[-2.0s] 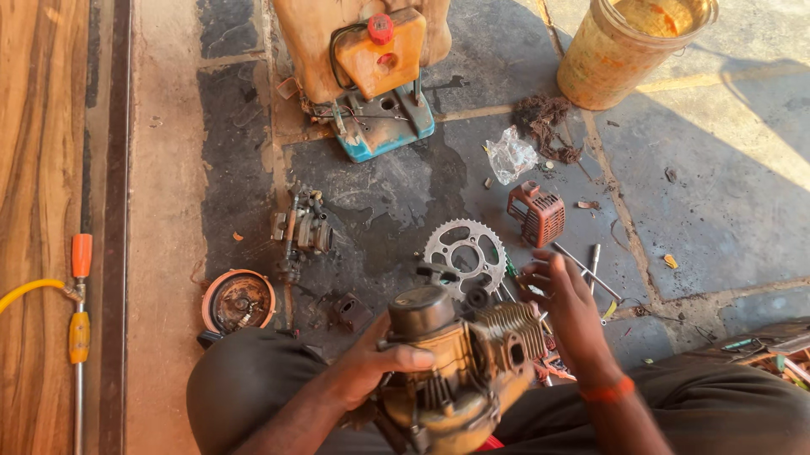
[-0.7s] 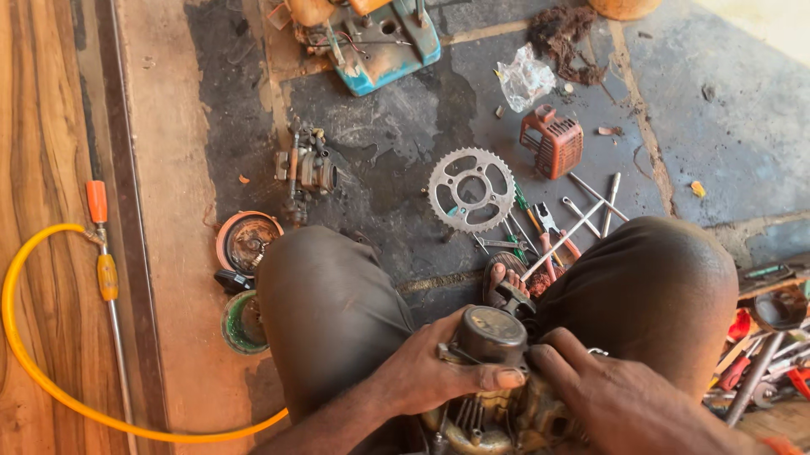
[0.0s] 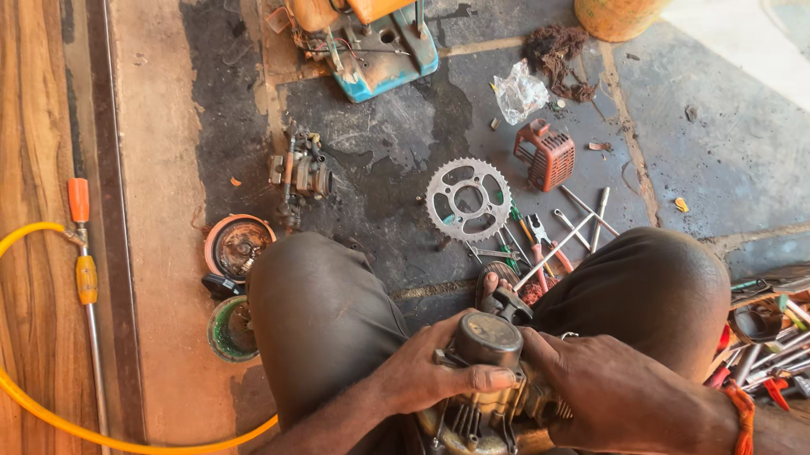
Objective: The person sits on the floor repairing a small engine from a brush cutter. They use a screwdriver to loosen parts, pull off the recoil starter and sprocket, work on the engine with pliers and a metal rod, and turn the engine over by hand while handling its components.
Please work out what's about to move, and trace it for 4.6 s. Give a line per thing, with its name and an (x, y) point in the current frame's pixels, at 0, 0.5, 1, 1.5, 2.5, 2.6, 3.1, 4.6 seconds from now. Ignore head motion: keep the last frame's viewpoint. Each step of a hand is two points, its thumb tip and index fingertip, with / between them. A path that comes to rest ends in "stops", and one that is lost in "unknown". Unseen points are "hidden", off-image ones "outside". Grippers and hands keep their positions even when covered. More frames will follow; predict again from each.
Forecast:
small engine with recoil starter: (491, 404) (485, 397) (481, 397) (476, 389) (501, 382) (500, 381) (506, 367) (506, 365)
left hand: (504, 381)/(505, 344) (500, 370)/(498, 339) (500, 379)/(499, 341) (492, 381)/(490, 343) (501, 394)/(501, 329) (498, 395)/(501, 330) (509, 370)/(508, 325) (512, 362)/(511, 327)
right hand: (562, 427)/(531, 350) (533, 431)/(521, 345) (525, 438)/(482, 353) (522, 441)/(481, 350) (535, 415)/(510, 349) (538, 415)/(508, 355) (539, 409)/(510, 339) (541, 409)/(506, 337)

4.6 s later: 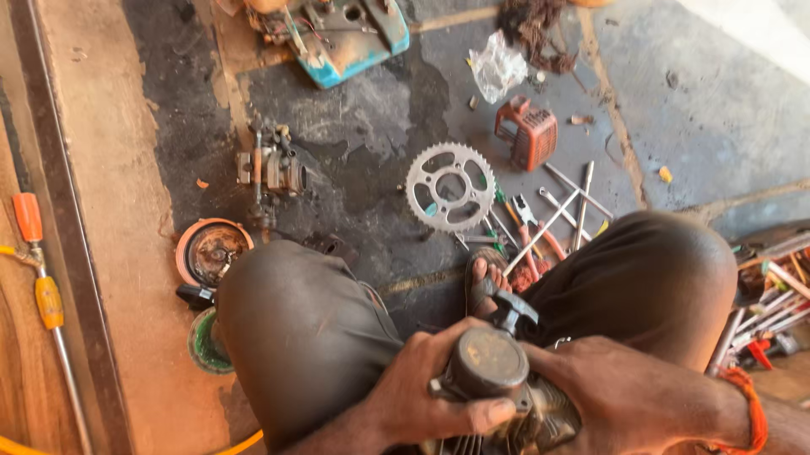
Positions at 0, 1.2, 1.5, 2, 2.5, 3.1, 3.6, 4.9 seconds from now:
small engine with recoil starter: (500, 407) (499, 404) (490, 386) (442, 335) (420, 282) (413, 270) (433, 284) (435, 294)
left hand: (507, 415)/(503, 362) (516, 439)/(494, 352) (494, 419)/(484, 355) (427, 289)/(427, 264) (420, 246)/(401, 234) (417, 240)/(400, 227) (393, 234)/(408, 232) (436, 259)/(424, 246)
right hand: (542, 453)/(498, 366) (536, 421)/(493, 376) (536, 394)/(507, 361) (519, 272)/(493, 243) (456, 255)/(462, 210) (443, 264)/(451, 200) (501, 230)/(467, 218) (495, 234)/(455, 238)

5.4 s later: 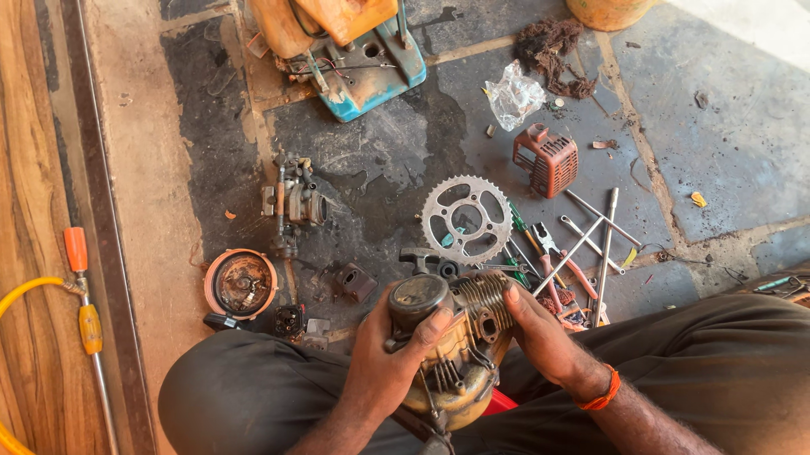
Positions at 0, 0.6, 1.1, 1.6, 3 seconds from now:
small engine with recoil starter: (449, 344) (462, 344) (486, 315) (428, 225) (419, 215)
left hand: (442, 315)/(437, 297) (486, 409)/(472, 329) (496, 404)/(476, 327) (453, 297)/(413, 246) (461, 259)/(423, 243)
right hand: (512, 287)/(475, 281) (501, 315)/(492, 286) (552, 289)/(503, 252) (418, 242)/(449, 153) (418, 233)/(457, 182)

